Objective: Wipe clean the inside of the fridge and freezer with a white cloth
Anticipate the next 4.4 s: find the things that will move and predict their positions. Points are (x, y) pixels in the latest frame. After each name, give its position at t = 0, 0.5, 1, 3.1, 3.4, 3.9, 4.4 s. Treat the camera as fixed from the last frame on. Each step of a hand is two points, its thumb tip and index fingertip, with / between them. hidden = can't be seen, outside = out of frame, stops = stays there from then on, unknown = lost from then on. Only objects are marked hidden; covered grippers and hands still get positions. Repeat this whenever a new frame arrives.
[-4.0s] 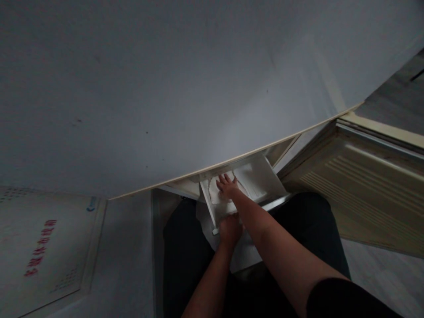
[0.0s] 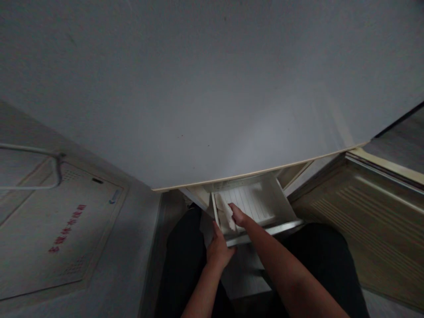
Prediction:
white cloth: hidden (212, 206) (221, 227) (277, 183) (278, 186) (281, 203) (244, 235)
left hand: (233, 248)/(214, 223) (229, 247)/(219, 226) (228, 264)/(220, 243) (237, 241)/(238, 232) (238, 243)/(239, 232) (241, 243)/(240, 234) (232, 230)/(233, 224)

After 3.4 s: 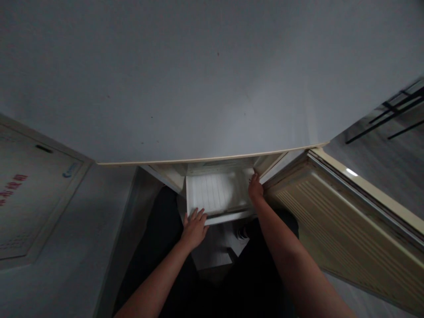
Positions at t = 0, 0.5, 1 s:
white cloth: (252, 178) (251, 193) (211, 219)
left hand: (205, 226)/(208, 216) (208, 226)/(208, 218) (201, 214)/(202, 209)
right hand: (255, 183)/(256, 174) (261, 208)/(257, 196) (189, 242)/(188, 227)

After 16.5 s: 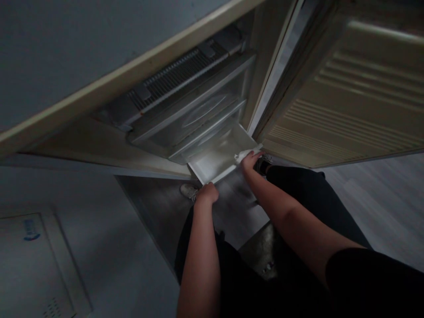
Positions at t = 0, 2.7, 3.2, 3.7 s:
white cloth: (242, 156) hidden (202, 153) (229, 140)
white plastic freezer drawer: (222, 155) (227, 135) stops
left hand: (214, 191)/(213, 189) (231, 194)/(224, 188) (234, 201)/(232, 194) (226, 163)/(222, 161)

